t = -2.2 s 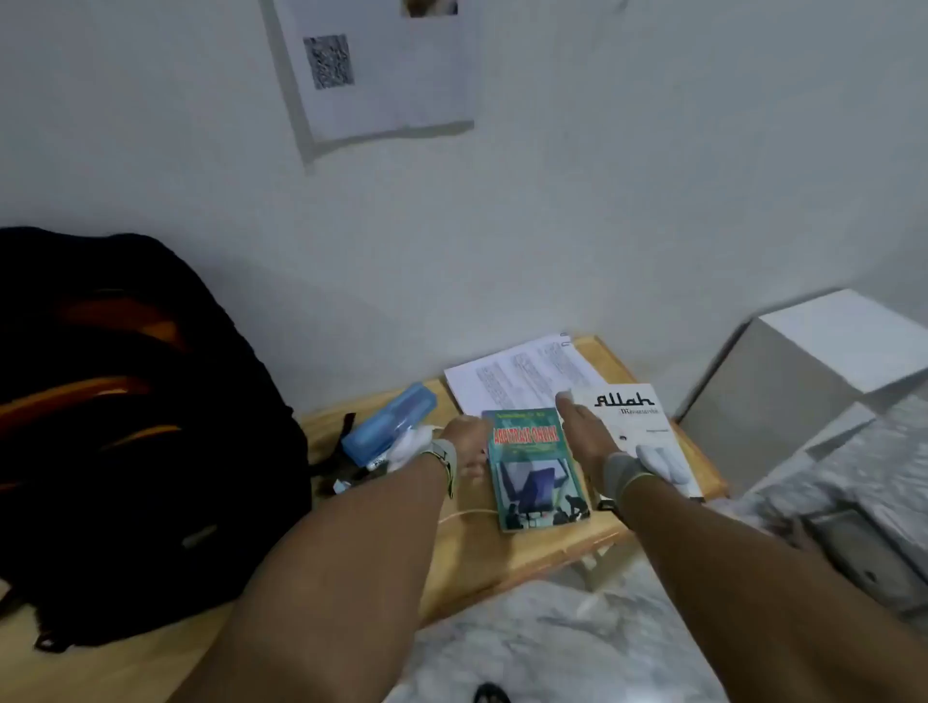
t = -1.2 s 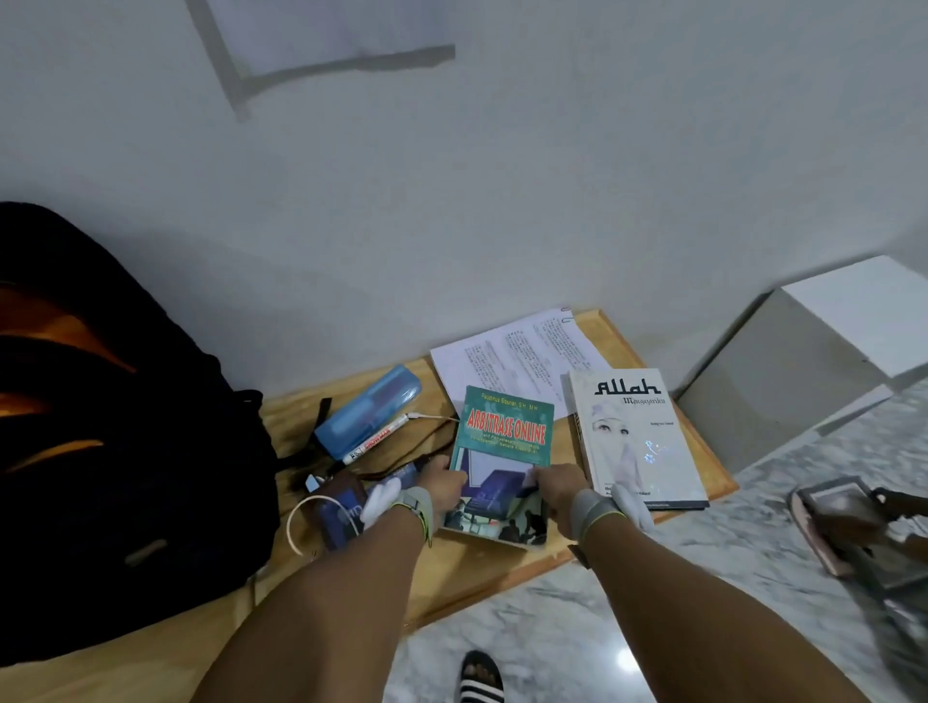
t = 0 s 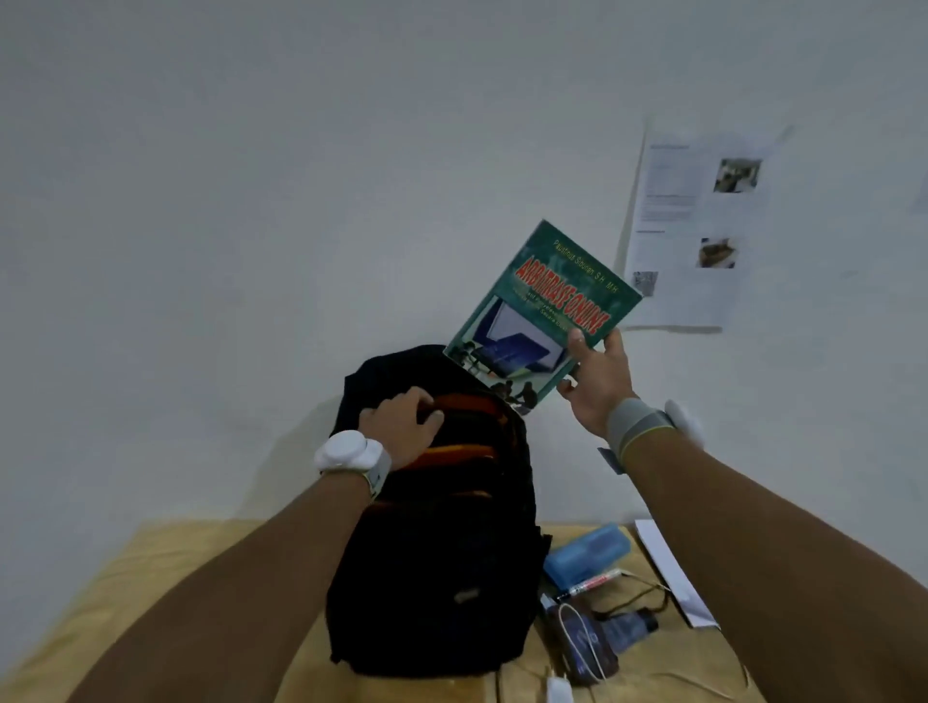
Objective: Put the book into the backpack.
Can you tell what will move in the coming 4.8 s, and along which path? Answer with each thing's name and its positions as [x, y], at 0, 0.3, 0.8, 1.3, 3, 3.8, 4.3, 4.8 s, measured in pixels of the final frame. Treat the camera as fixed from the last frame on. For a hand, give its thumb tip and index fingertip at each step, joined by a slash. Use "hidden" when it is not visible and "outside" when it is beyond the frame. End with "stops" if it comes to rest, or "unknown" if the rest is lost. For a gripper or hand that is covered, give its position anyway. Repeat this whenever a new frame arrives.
green paperback book: [539, 316] [442, 353] [399, 473] [392, 490] hidden hidden hidden hidden
black backpack with orange lining: [432, 510] [440, 526] [440, 526] [442, 527] [439, 521] [485, 552] stops
left hand: [443, 411]/[432, 398] [419, 500]/[400, 500] [412, 524]/[413, 535] [392, 534]/[413, 537] [415, 468]/[438, 474] [708, 478]/[704, 477] [822, 629]/[812, 649] [825, 657]/[830, 660]
right hand: [573, 332]/[578, 326] [474, 354]/[474, 347] [425, 458]/[422, 445] [404, 492]/[427, 496] [458, 446]/[455, 452] [811, 521]/[801, 530] outside [924, 676]/outside

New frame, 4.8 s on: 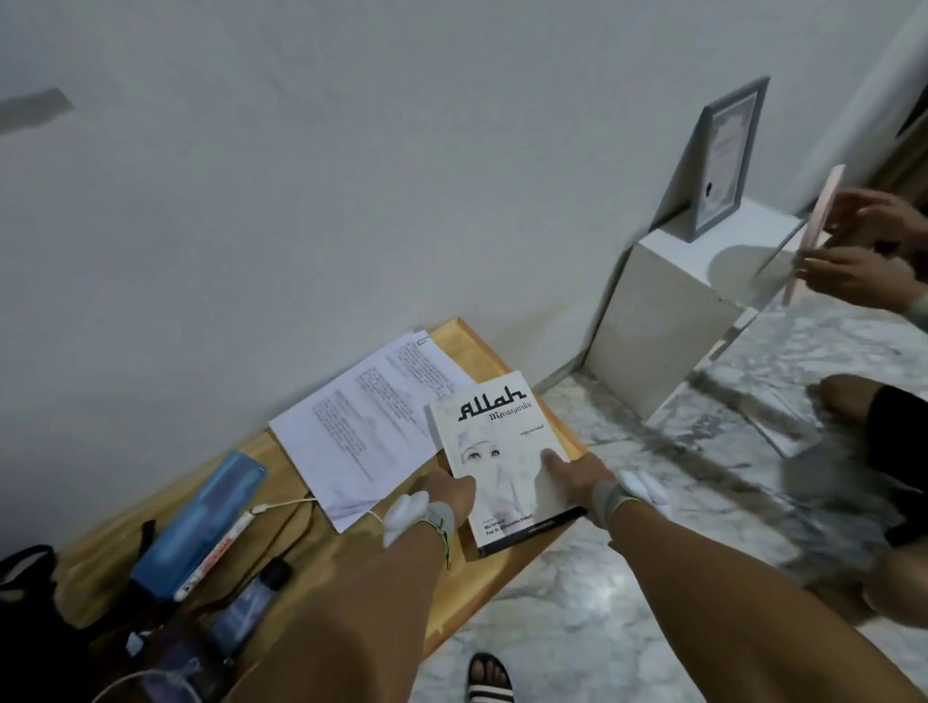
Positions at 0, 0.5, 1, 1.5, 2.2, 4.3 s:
white book titled Allah: [508, 461] [477, 423] [275, 361] outside outside outside
black backpack with orange lining: [36, 638] [36, 638] [36, 638] [36, 638] outside outside
left hand: [466, 482]/[464, 491] [439, 453]/[433, 441] [211, 409]/[202, 384] outside outside outside
right hand: [543, 450]/[573, 464] [512, 443]/[522, 436] [307, 344]/[313, 340] outside unknown

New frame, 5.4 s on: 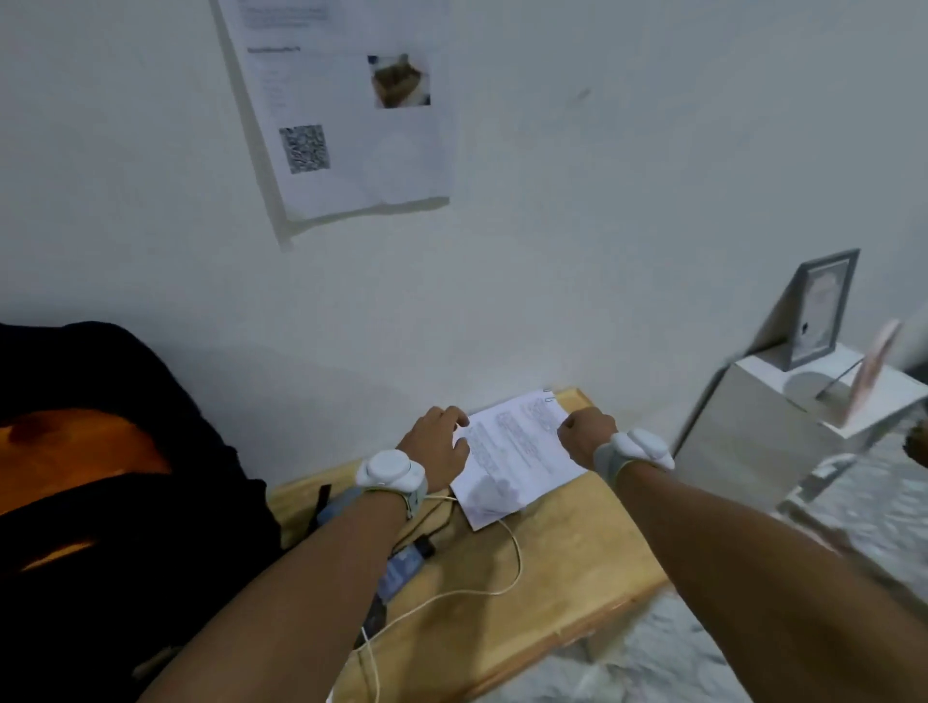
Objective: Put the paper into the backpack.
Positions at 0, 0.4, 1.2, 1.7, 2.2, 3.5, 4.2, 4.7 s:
clipped printed papers: [516, 454] [516, 454] [515, 455] [505, 417] [385, 359] outside outside outside
black backpack with orange lining: [116, 507] [116, 507] [116, 507] [116, 507] [116, 507] [29, 608] [45, 610] [42, 598]
left hand: [461, 436]/[464, 422] [509, 461]/[504, 446] [513, 446]/[503, 413] [470, 362]/[463, 373] [296, 329]/[293, 346] outside outside outside
right hand: [571, 427]/[570, 435] [585, 444]/[595, 439] [584, 437]/[583, 428] [574, 379]/[574, 376] [424, 374]/[423, 369] outside [12, 404]/[32, 399] [66, 457]/[105, 443]

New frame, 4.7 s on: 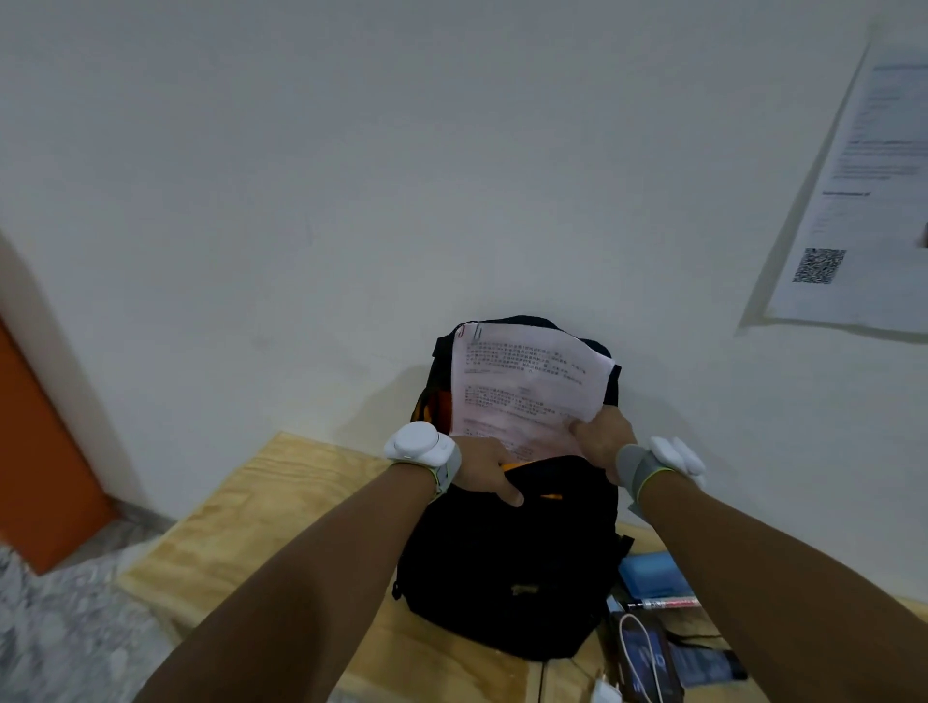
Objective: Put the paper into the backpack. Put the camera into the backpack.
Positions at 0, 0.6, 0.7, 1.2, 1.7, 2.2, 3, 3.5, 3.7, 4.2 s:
clipped printed papers: [526, 401] [522, 397] [518, 404] [503, 420] [515, 439] [555, 418] stops
brown card pouch with lanyard: [642, 657] [642, 657] [642, 657] [642, 657] [642, 657] [642, 657] [642, 657] [646, 666] [645, 666] [699, 558]
black backpack with orange lining: [513, 496] [512, 497] [511, 499] [511, 496] [511, 492] [515, 485] [508, 468] stops
left hand: [522, 490]/[516, 493] [525, 489]/[521, 492] [523, 491]/[518, 494] [523, 491]/[516, 495] [525, 488]/[510, 489] [540, 436]/[538, 412] [674, 565]/[675, 542] [643, 628]/[625, 615] [632, 608]/[632, 608] [704, 553]/[702, 550]
right hand: [569, 420]/[577, 421] [576, 424]/[571, 431] [570, 433]/[569, 440] [549, 421]/[561, 430] [582, 448]/[585, 442] [631, 442]/[620, 449] [775, 602]/[763, 610] [670, 655]/[667, 661] [666, 652]/[661, 652] [749, 535]/[729, 527]

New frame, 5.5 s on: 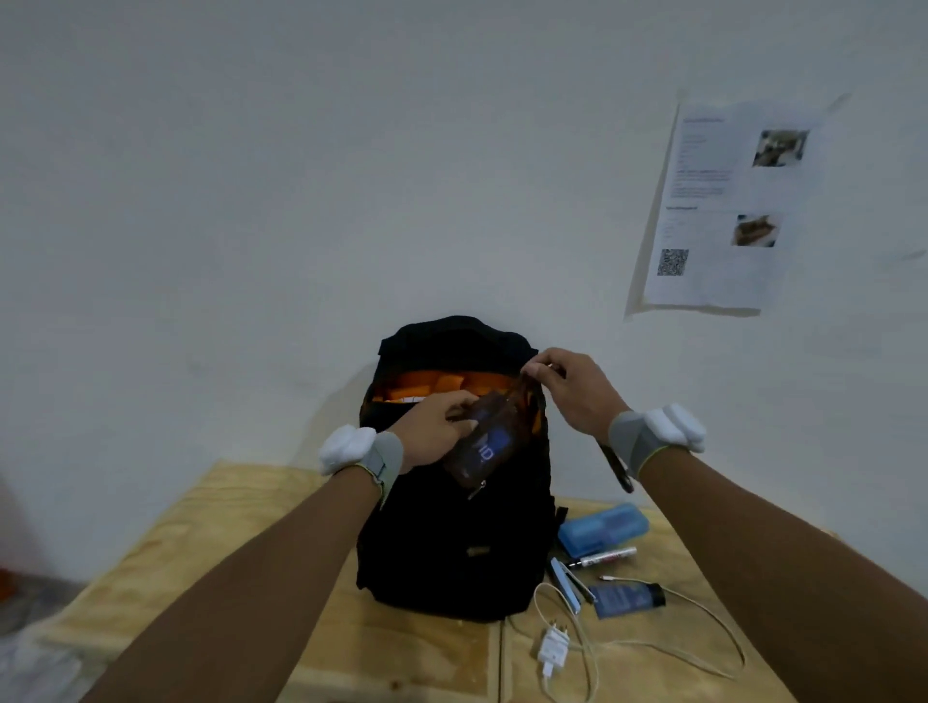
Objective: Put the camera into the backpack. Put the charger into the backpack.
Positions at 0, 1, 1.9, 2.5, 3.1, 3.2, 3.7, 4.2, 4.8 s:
brown card pouch with lanyard: [486, 442] [433, 417] [488, 390] [436, 399] [456, 424] [449, 422] [452, 422] [459, 419] [468, 416]
black backpack with orange lining: [455, 474] [455, 474] [455, 474] [457, 473] [459, 466] [458, 465] [461, 463] [457, 452] [457, 452]
left hand: [475, 421]/[486, 412] [430, 407]/[415, 407] [425, 417]/[436, 395] [408, 463]/[407, 456] [424, 442]/[423, 442] [418, 442]/[417, 442] [422, 439]/[422, 437] [463, 405]/[470, 400] [536, 568]/[539, 565]
right hand: [531, 363]/[525, 373] [447, 410]/[451, 413] [492, 374]/[491, 366] [437, 394]/[432, 387] [461, 415]/[452, 394] [466, 419]/[439, 403] [461, 411]/[451, 404] [538, 382]/[522, 379] [586, 577]/[572, 571]

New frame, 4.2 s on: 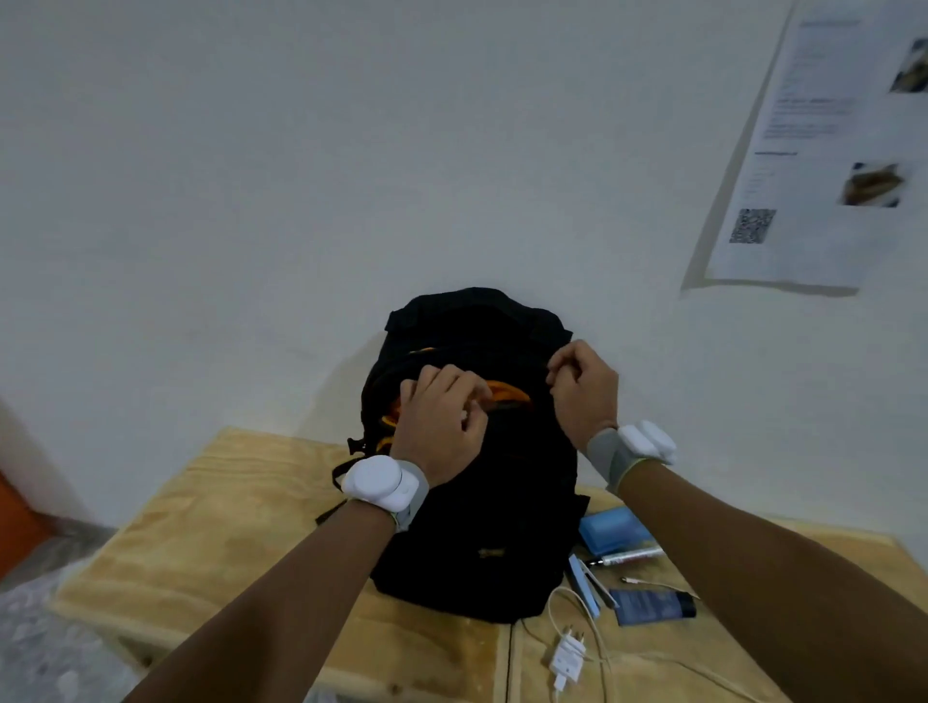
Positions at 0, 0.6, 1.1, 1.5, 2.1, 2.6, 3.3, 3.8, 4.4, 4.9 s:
white charger with cable: [567, 658] [567, 658] [568, 644] [560, 632] [557, 465] [529, 475] [470, 438] [444, 389] [421, 519] [420, 437]
left hand: [474, 403]/[483, 396] [554, 583]/[557, 580] [560, 643]/[558, 657] [560, 627]/[553, 616] [557, 469]/[555, 451] [530, 471]/[552, 475] [468, 423]/[470, 430] [435, 385]/[449, 379] [423, 510]/[440, 511] [420, 423]/[412, 423]
right hand: [567, 373]/[548, 370] [610, 590]/[594, 580] [591, 659]/[577, 636] [610, 645]/[591, 630] [590, 531]/[568, 495] [539, 515]/[560, 524] [514, 455]/[493, 481] [469, 461]/[456, 503] [456, 501]/[475, 505] [460, 456]/[441, 482]

